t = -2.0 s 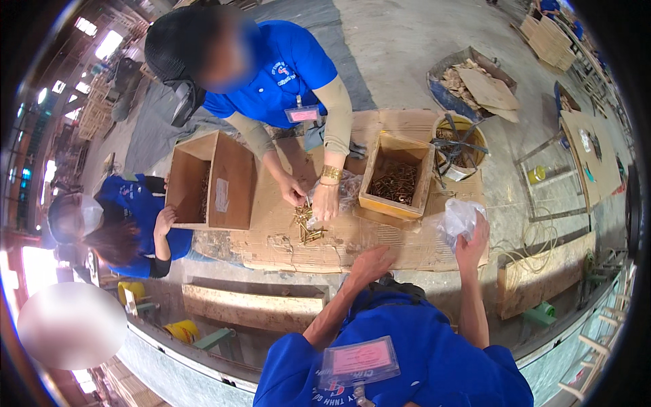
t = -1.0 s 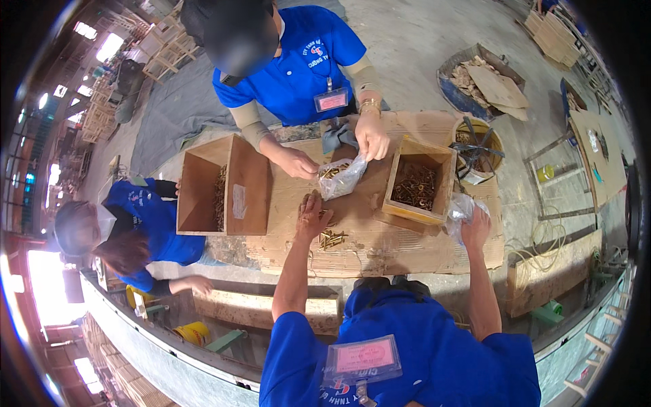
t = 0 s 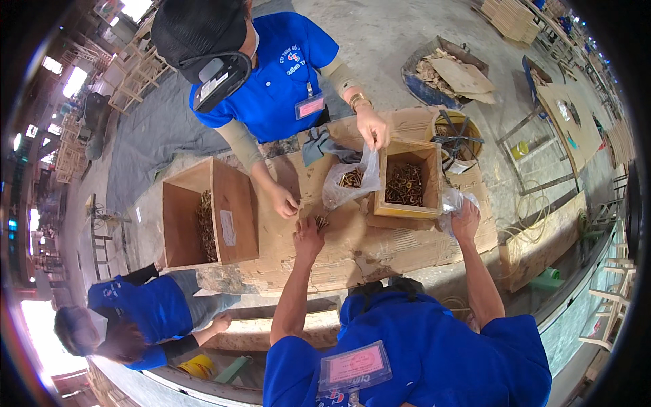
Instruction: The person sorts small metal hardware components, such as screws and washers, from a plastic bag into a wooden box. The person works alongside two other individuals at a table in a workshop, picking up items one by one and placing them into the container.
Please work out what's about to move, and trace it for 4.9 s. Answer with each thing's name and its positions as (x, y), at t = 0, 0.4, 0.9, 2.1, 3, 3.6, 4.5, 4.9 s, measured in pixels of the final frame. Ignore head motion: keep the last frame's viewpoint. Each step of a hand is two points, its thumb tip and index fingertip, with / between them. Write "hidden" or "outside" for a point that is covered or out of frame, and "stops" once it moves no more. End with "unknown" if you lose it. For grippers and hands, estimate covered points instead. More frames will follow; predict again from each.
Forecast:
crumpled translucent plastic bag: (455, 207) (452, 205) (452, 203) (455, 200) (478, 280) (540, 275) (526, 174) (455, 204)
handful of brass screws: (319, 223) (319, 220) (317, 222) (379, 253) hidden hidden hidden hidden
left hand: (324, 227)/(313, 218) (320, 227)/(316, 212) (312, 215)/(312, 208) (379, 262)/(376, 245) (471, 216)/(470, 209) (449, 137)/(441, 132) (522, 185)/(505, 171) (466, 198)/(450, 214)
right hand: (453, 212)/(463, 195) (451, 211)/(462, 194) (450, 211)/(461, 193) (459, 204)/(469, 190) (497, 267)/(496, 260) (556, 263)/(553, 256) (529, 160)/(521, 141) (509, 137)/(497, 127)

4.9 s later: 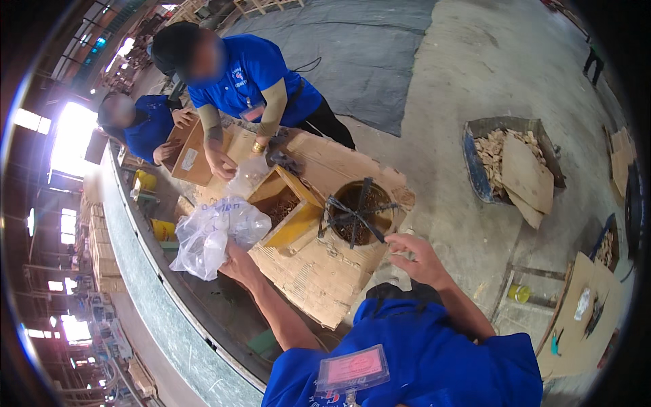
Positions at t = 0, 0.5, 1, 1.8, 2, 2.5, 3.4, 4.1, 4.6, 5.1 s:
crumpled translucent plastic bag: (217, 234) (233, 216) (315, 248) (324, 241) (327, 242) (328, 238) (334, 241) (312, 238) stops
left hand: (226, 239)/(214, 237) (238, 226)/(232, 226) (327, 249)/(304, 237) (334, 246)/(302, 221) (335, 245)/(302, 221) (334, 244)/(306, 223) (339, 245)/(313, 222) (358, 229)/(357, 217) (358, 229)/(354, 229) (350, 218)/(349, 211)
right hand: (393, 260)/(390, 239) (417, 204)/(414, 195) (354, 216)/(354, 215) (360, 217)/(359, 212) (357, 218)/(354, 211) (358, 213)/(352, 209) (357, 163)/(359, 167) (363, 206)/(368, 201) (362, 217)/(361, 217) (362, 216)/(360, 216)

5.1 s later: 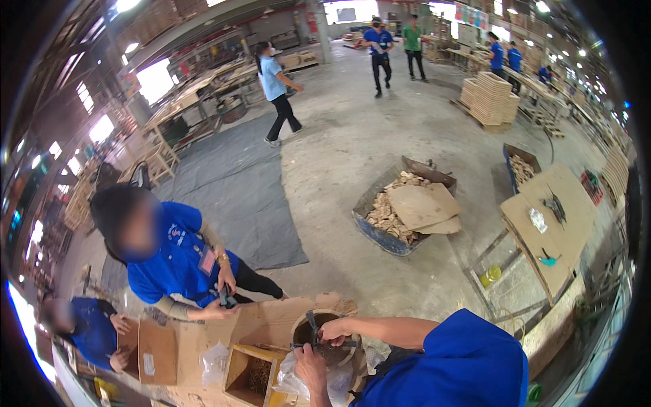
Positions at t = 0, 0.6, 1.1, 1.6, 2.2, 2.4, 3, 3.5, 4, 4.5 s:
left hand: (315, 350)/(311, 346) (312, 351)/(311, 349) (319, 354)/(315, 355) (325, 355)/(323, 351) (331, 361)/(322, 356) (330, 360)/(321, 355) (328, 364)/(324, 358) (331, 353)/(328, 349) (335, 354)/(328, 347) (358, 373)/(344, 359)
right hand: (323, 343)/(322, 344) (319, 341)/(319, 344) (318, 341)/(317, 343) (320, 343)/(314, 344) (317, 343)/(318, 338) (324, 329)/(314, 325) (337, 327)/(330, 323) (327, 339)/(327, 341) (326, 345)/(331, 342) (325, 335)/(324, 330)

